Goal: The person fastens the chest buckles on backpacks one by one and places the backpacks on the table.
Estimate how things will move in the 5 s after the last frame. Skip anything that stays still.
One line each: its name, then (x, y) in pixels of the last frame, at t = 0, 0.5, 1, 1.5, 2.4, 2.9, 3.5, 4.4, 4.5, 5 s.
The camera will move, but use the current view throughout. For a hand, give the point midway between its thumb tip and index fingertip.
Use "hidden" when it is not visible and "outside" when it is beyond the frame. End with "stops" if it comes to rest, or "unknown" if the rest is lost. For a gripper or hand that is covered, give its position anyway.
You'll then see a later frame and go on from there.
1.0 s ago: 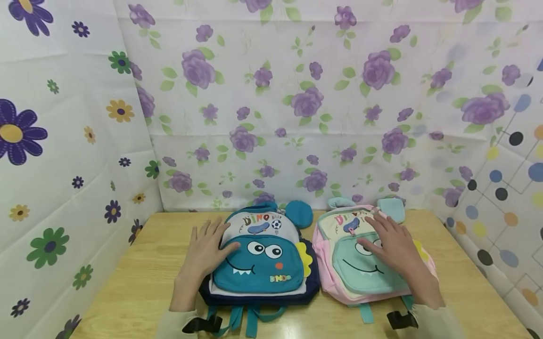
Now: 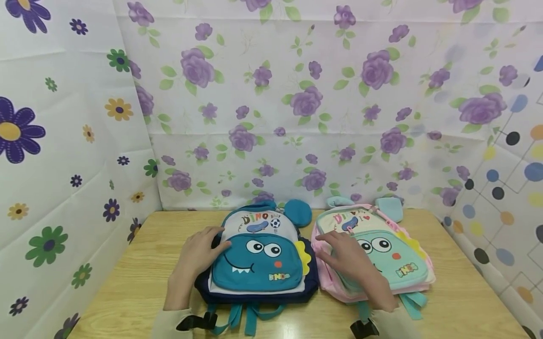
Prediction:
navy and teal dinosaur backpack: (258, 256) (258, 256) (258, 256) (257, 256) (257, 256) (257, 255) (257, 253) (256, 248) stops
left hand: (225, 233) (223, 233) (222, 234) (220, 236) (219, 236) (218, 230) (217, 221) (215, 213) stops
right hand: (312, 244) (305, 249) (299, 253) (297, 257) stops

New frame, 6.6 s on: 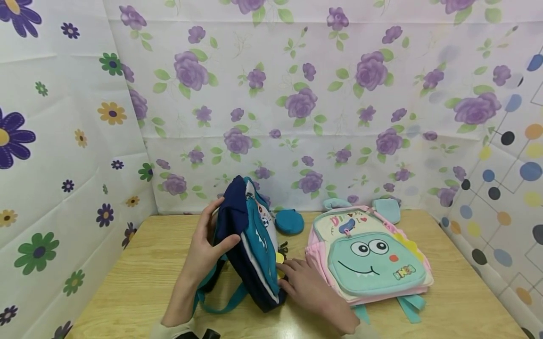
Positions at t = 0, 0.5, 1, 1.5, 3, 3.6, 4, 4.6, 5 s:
navy and teal dinosaur backpack: (250, 244) (252, 243) (258, 245) (257, 243) (250, 238) (257, 238) (265, 236) (275, 236) (277, 236)
left hand: (228, 215) (231, 215) (237, 217) (243, 221) (255, 222) (267, 227) (278, 234) (286, 242) (288, 245)
right hand: (273, 270) (279, 252) (271, 256) (265, 261) (270, 242) (287, 226) (294, 222) (301, 217) (304, 216)

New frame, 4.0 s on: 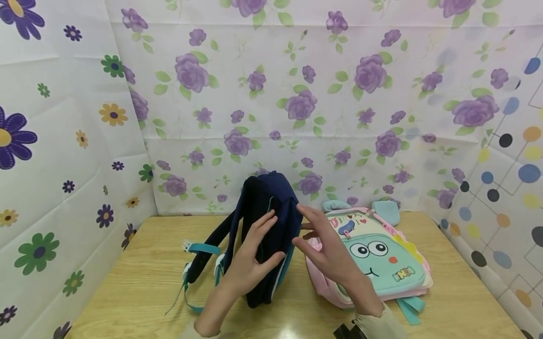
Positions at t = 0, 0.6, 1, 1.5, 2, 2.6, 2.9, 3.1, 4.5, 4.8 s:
navy and teal dinosaur backpack: (265, 237) (274, 237) (276, 237) (279, 237) (278, 240) (272, 247) (269, 251) (268, 254) (256, 257) (256, 257)
left hand: (277, 235) (285, 243) (287, 246) (283, 244) (246, 227) (242, 242) (241, 243) (240, 243) (233, 240) (234, 246)
right hand: (293, 223) (301, 218) (303, 217) (308, 216) (311, 216) (306, 226) (304, 235) (304, 248) (289, 256) (277, 257)

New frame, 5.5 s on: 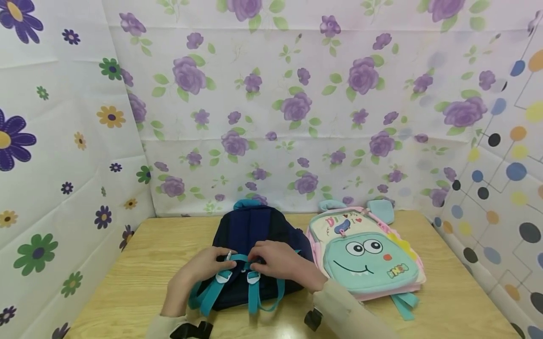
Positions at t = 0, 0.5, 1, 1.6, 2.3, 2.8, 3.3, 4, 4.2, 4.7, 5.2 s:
right hand: (247, 261) (242, 265) (245, 267) (247, 265) (256, 261) (262, 252) (266, 248) (263, 251) (262, 254) (261, 256) (262, 259)

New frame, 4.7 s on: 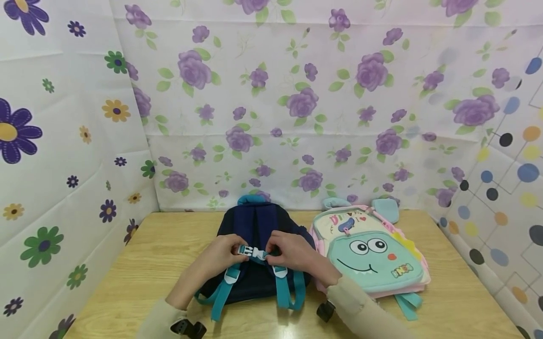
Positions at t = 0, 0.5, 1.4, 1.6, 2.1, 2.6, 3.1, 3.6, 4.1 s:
left hand: (247, 251) (248, 253) (251, 253) (251, 253) (254, 256) (257, 254) (253, 254) (252, 256) (262, 251)
right hand: (265, 254) (265, 256) (266, 253) (266, 254) (266, 255) (264, 256) (256, 258) (258, 256) (277, 241)

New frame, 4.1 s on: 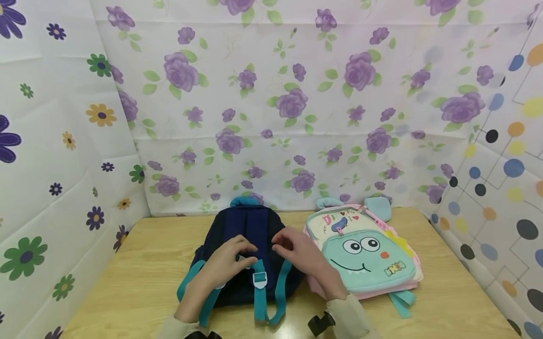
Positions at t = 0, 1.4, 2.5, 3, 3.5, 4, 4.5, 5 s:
left hand: (255, 254) (314, 259) (315, 265) (317, 266) (320, 266) stops
right hand: (270, 243) (313, 224) (355, 228) (371, 228) (384, 230) stops

